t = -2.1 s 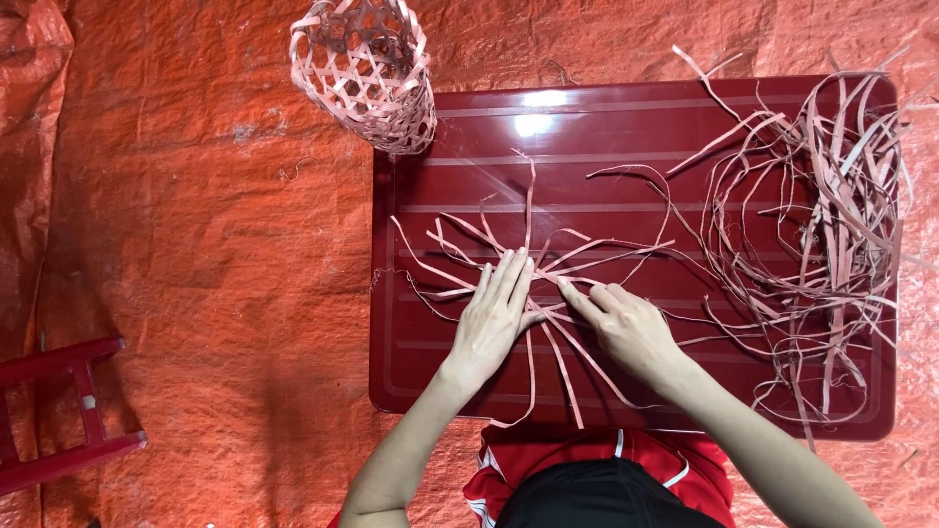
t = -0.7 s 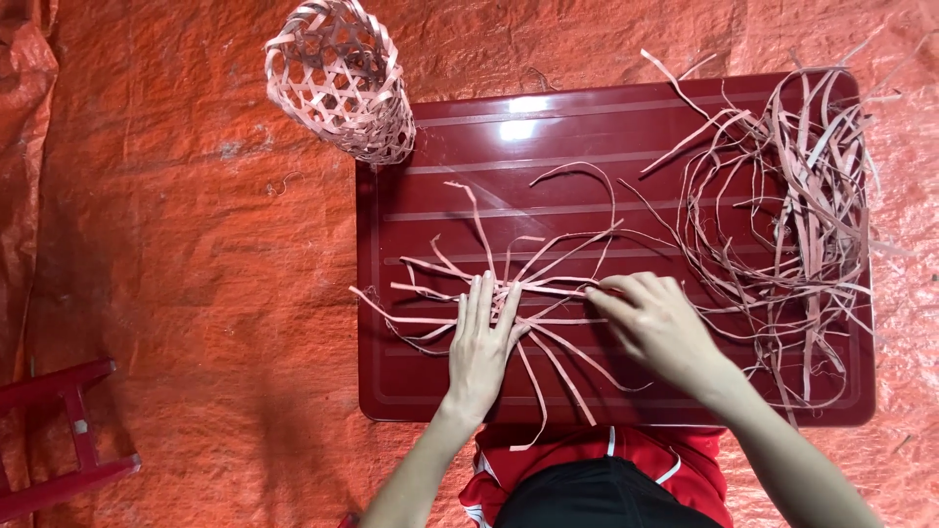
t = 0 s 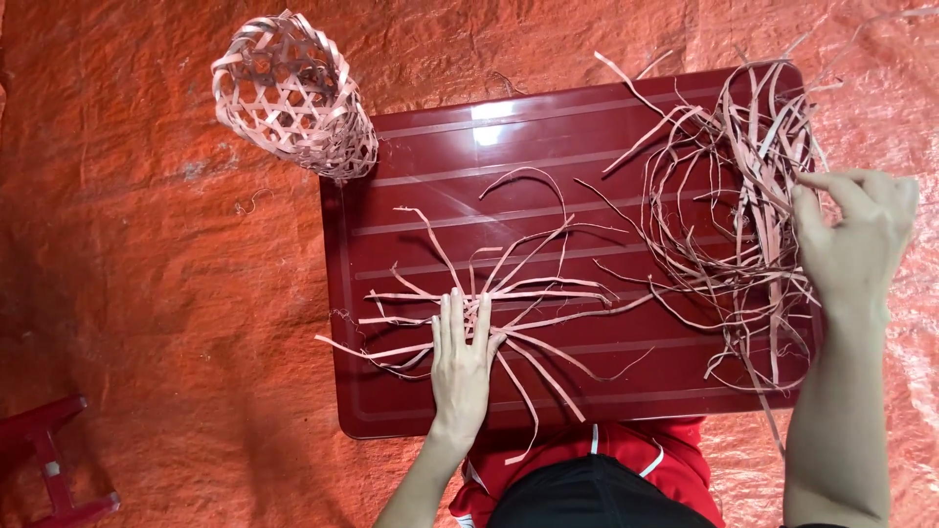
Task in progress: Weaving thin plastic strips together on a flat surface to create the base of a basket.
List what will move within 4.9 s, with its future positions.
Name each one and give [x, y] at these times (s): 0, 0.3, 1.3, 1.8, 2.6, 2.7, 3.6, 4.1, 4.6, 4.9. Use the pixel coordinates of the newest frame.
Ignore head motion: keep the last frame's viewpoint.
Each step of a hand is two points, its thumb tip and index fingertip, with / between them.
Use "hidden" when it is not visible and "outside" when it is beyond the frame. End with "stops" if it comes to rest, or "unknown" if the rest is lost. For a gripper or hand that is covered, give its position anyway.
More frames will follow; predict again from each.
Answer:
thin pink plastic strip: [792, 179] [806, 218] [837, 234] [833, 230] [833, 230] hidden hidden hidden hidden hidden
thin pink plastic strip with tapered tail: hidden hidden hidden [706, 268] [865, 232] [827, 209] [738, 254] [827, 228] [803, 236] [785, 243]
right hand: [802, 183]/[802, 179] [815, 214]/[816, 213] [838, 244]/[862, 226] [712, 272]/[718, 259] [921, 240]/[903, 228] [827, 219]/[836, 204] [746, 269]/[741, 257] [831, 237]/[840, 223] [817, 246]/[798, 238] [795, 250]/[777, 227]

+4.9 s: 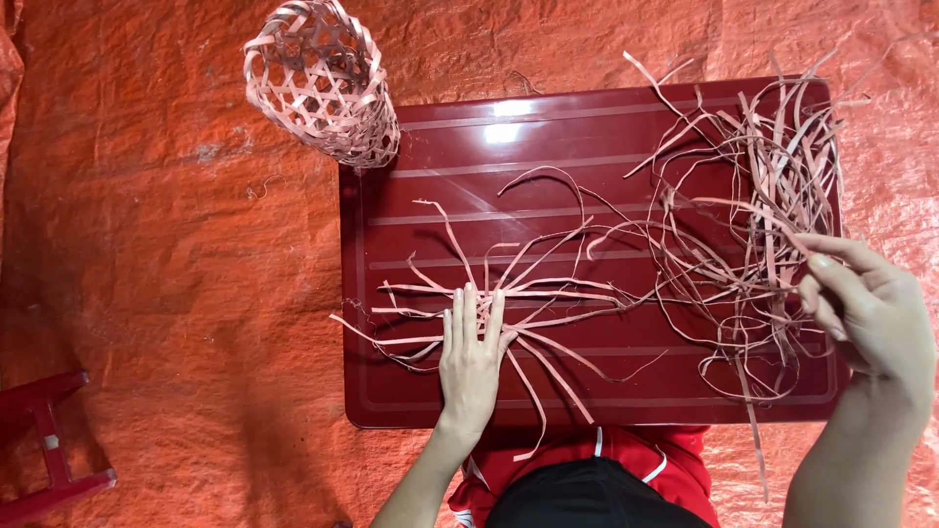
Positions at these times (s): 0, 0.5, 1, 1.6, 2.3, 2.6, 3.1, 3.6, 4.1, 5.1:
thin pink plastic strip with tapered tail: [807, 252] [775, 274] [850, 272] [648, 228] [647, 214] [703, 212] [803, 215] [742, 216] [613, 160] [600, 163]
right hand: [816, 260]/[799, 236] [791, 284]/[765, 262] [860, 280]/[845, 257] [729, 277]/[737, 261] [645, 217]/[655, 217] [703, 226]/[696, 214] [804, 228]/[807, 203] [780, 239]/[746, 214] [612, 157]/[612, 168] [697, 323]/[711, 310]

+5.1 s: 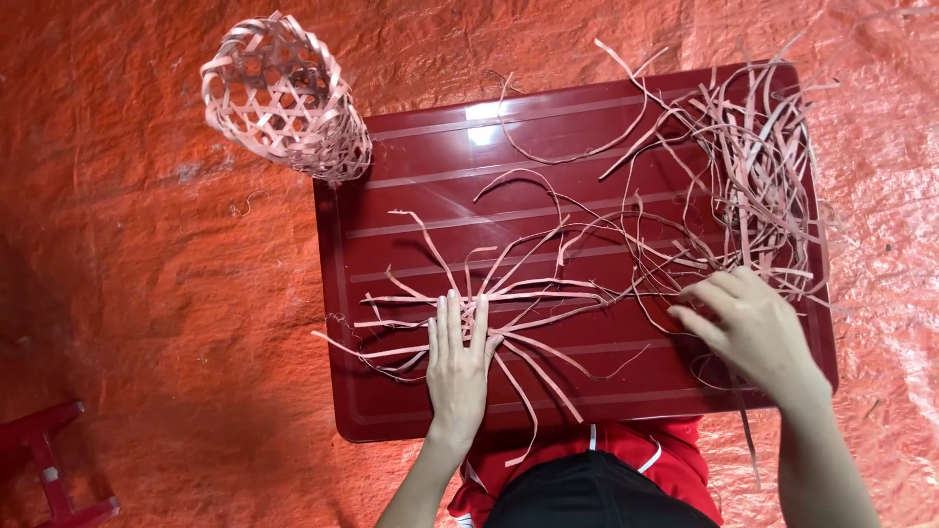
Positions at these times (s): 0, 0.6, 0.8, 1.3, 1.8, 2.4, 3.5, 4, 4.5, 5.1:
thin pink plastic strip with bent tip: [678, 298] [729, 270] [810, 236] [757, 200] [769, 216] hidden hidden hidden hidden hidden
long pink plastic strip: hidden hidden hidden hidden hidden hidden [713, 192] [671, 206] [548, 251] [532, 219]
right hand: [677, 313]/[690, 299] [749, 310]/[742, 294] [794, 289]/[805, 278] [742, 241]/[754, 228] [791, 236]/[781, 225] [712, 266]/[713, 248] [721, 200]/[717, 197] [676, 200]/[677, 193] [557, 258]/[546, 255] [536, 228]/[536, 224]

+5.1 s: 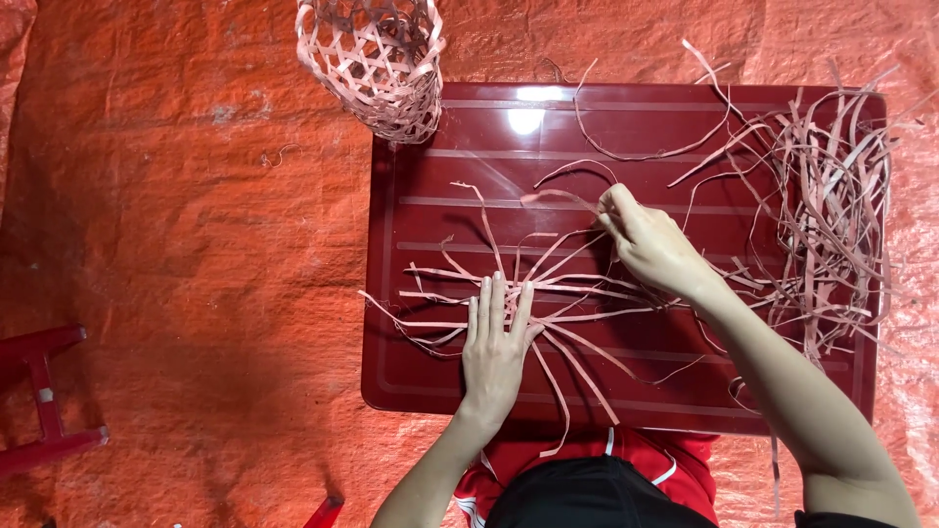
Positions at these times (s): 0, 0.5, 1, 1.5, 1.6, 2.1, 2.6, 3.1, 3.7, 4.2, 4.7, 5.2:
long pink plastic strip: [599, 211] [585, 190] [533, 220] [532, 215] [531, 221] [532, 214] [535, 210] [583, 214] [591, 283] [575, 295] [576, 298] [679, 222]
left hand: [543, 327]/[530, 285] [542, 328]/[528, 286] [518, 320]/[524, 285] [500, 317]/[521, 293] [499, 318]/[520, 294] [501, 321]/[520, 293] [501, 324]/[521, 294] [495, 322]/[519, 287] [502, 319]/[518, 286] [503, 318]/[519, 283] [508, 320]/[533, 286] [500, 316]/[532, 284]
right hand: [602, 220]/[602, 216] [591, 202]/[587, 193] [529, 234]/[526, 222] [533, 232]/[531, 222] [534, 230]/[533, 222] [534, 224]/[536, 220] [535, 218]/[537, 215] [586, 228]/[589, 202] [598, 298]/[591, 281] [592, 310]/[578, 299] [594, 317]/[582, 305] [676, 236]/[667, 237]

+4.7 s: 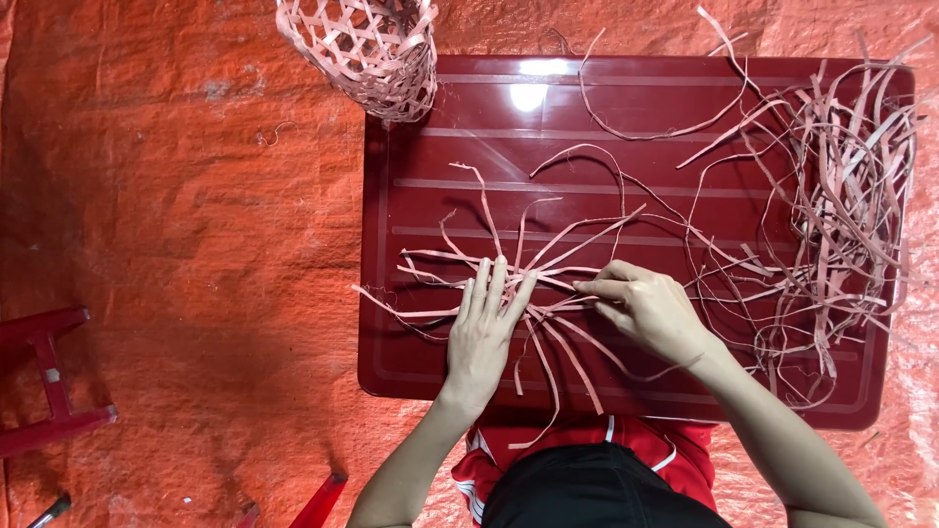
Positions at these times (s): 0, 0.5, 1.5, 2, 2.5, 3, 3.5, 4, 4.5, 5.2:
long pink plastic strip: [577, 287] [687, 211] [576, 213] [588, 225] [571, 225] [539, 239] [549, 255] [544, 268] [542, 277] [544, 280]
right hand: [595, 307]/[583, 295] [683, 226]/[674, 227] [598, 223]/[591, 220] [588, 230]/[583, 241] [576, 229]/[564, 225] [561, 245]/[536, 238] [560, 256]/[556, 250] [548, 272]/[548, 269] [551, 295]/[544, 285] [565, 308]/[553, 290]

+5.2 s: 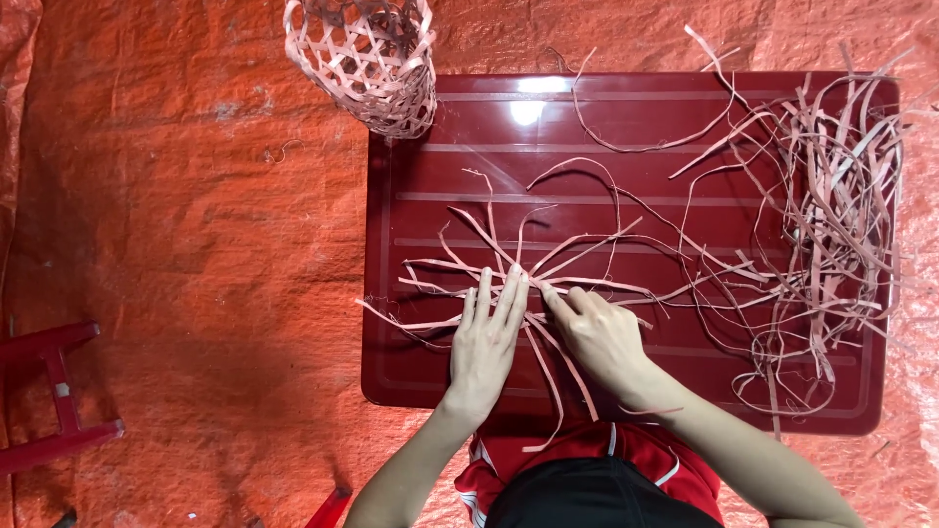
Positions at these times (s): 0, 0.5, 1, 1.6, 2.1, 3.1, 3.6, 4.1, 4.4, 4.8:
left hand: [508, 319]/[526, 280] [501, 319]/[531, 278] [499, 321]/[532, 278] [503, 321]/[530, 282] [509, 321]/[528, 285] [513, 319]/[524, 281] [511, 319]/[514, 283] [513, 319]/[516, 284] [520, 324]/[518, 282] [525, 328]/[517, 281]
right hand: [564, 315]/[552, 298] [609, 298]/[592, 291] [679, 274]/[668, 263] [561, 306]/[551, 292] [548, 302]/[544, 295] [565, 322]/[551, 299] [610, 304]/[598, 289] [600, 296]/[598, 288] stops

